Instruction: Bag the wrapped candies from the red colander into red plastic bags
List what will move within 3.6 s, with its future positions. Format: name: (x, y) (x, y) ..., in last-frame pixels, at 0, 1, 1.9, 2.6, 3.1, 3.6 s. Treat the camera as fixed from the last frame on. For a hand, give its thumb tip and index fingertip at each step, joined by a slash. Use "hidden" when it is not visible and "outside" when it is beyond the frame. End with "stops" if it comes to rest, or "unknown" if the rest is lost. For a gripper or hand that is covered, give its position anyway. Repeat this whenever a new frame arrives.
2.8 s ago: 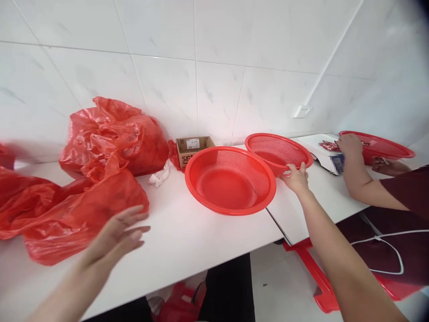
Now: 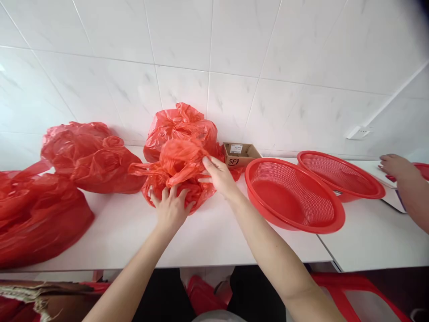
red plastic colander: (340, 176) (340, 176) (340, 176) (340, 176) (350, 174) (360, 172)
small red plastic bag: (182, 159) (211, 210) (204, 236) (213, 239) (211, 232) (208, 220)
left hand: (190, 199)/(188, 191) (181, 208)/(176, 201) (209, 238)/(215, 230) (190, 232)/(197, 219) unknown
right hand: (203, 156)/(197, 159) (266, 209)/(266, 201) (240, 246)/(229, 239) (291, 236)/(265, 216) unknown

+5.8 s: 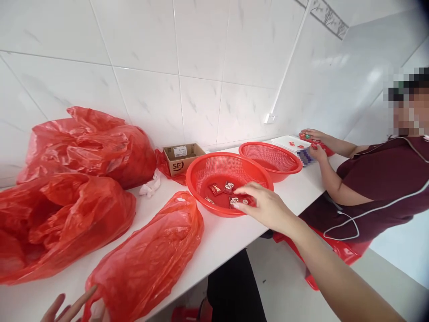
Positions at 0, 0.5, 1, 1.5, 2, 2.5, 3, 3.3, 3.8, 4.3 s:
red and gold wrapped candy: (215, 189) (194, 209) (167, 235) (167, 246) stops
red and white patterned candy: (209, 200) hidden hidden hidden hidden (193, 186) (168, 253) stops
pink candy with white label: (229, 188) (229, 188) (229, 188) (229, 188) (229, 188) (229, 188) (229, 188) (227, 187) (218, 181) (166, 245)

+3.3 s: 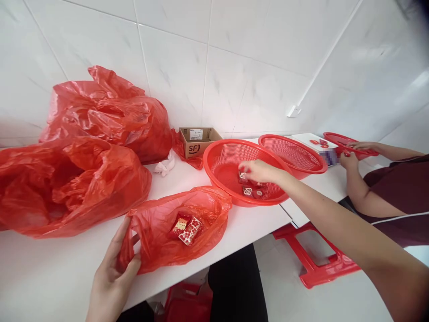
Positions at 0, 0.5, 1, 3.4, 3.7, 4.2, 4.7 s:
pink candy with white label: (243, 177) (235, 169) (179, 225) hidden hidden hidden hidden
red floral candy packet: (259, 184) (259, 184) (259, 184) (241, 168) (197, 218) (189, 236) (189, 236)
small red candy with round label: (259, 192) (259, 192) (259, 192) (259, 192) (257, 189) (252, 183) (246, 176)
right hand: (244, 180)/(237, 175) (238, 169)/(235, 170) (193, 212)/(179, 215) (244, 170)/(237, 162) (207, 195)/(197, 177) (261, 201)/(255, 195) (247, 173)/(237, 167)

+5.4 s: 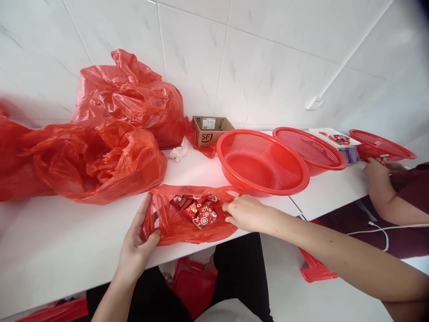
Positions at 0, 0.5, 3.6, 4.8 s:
small red plastic bag: (191, 216) (189, 213) (194, 207) (189, 209)
left hand: (162, 222)/(148, 196) (164, 226)/(149, 198) (162, 220)/(141, 196) (141, 232)/(139, 231)
right hand: (225, 217)/(225, 214) (218, 202)/(212, 195) unknown

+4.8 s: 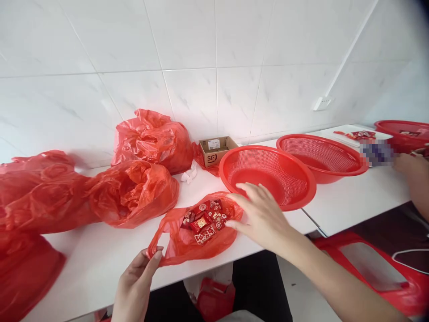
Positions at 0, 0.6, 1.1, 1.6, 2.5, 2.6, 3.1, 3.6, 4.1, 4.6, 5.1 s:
small red plastic bag: (196, 229) (163, 233) (183, 216) (181, 208) (191, 199) (195, 195) (214, 229) (202, 226) (192, 211) (203, 231) (195, 228)
left hand: (158, 252)/(158, 251) (118, 179)/(115, 173) (197, 180)/(186, 193) (187, 175)/(191, 182) (163, 223)/(170, 220) (164, 225)/(171, 225) (205, 195)/(209, 198) (198, 190)/(190, 210) (196, 202)/(194, 200) (191, 210)/(192, 201) (189, 206)/(194, 201)

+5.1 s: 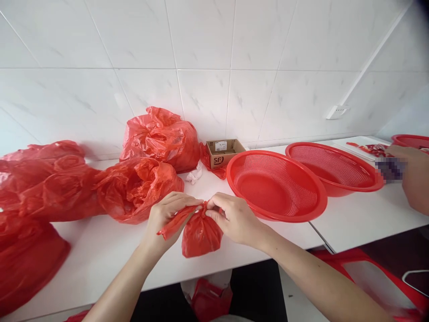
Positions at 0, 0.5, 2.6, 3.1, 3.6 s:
small red plastic bag: (201, 233) (203, 247) hidden hidden hidden
left hand: (196, 209)/(202, 205) (204, 204)/(203, 209) unknown
right hand: (209, 213)/(209, 217) (205, 221)/(199, 217) (197, 250)/(195, 253) (195, 250)/(193, 253) (196, 251)/(192, 254)

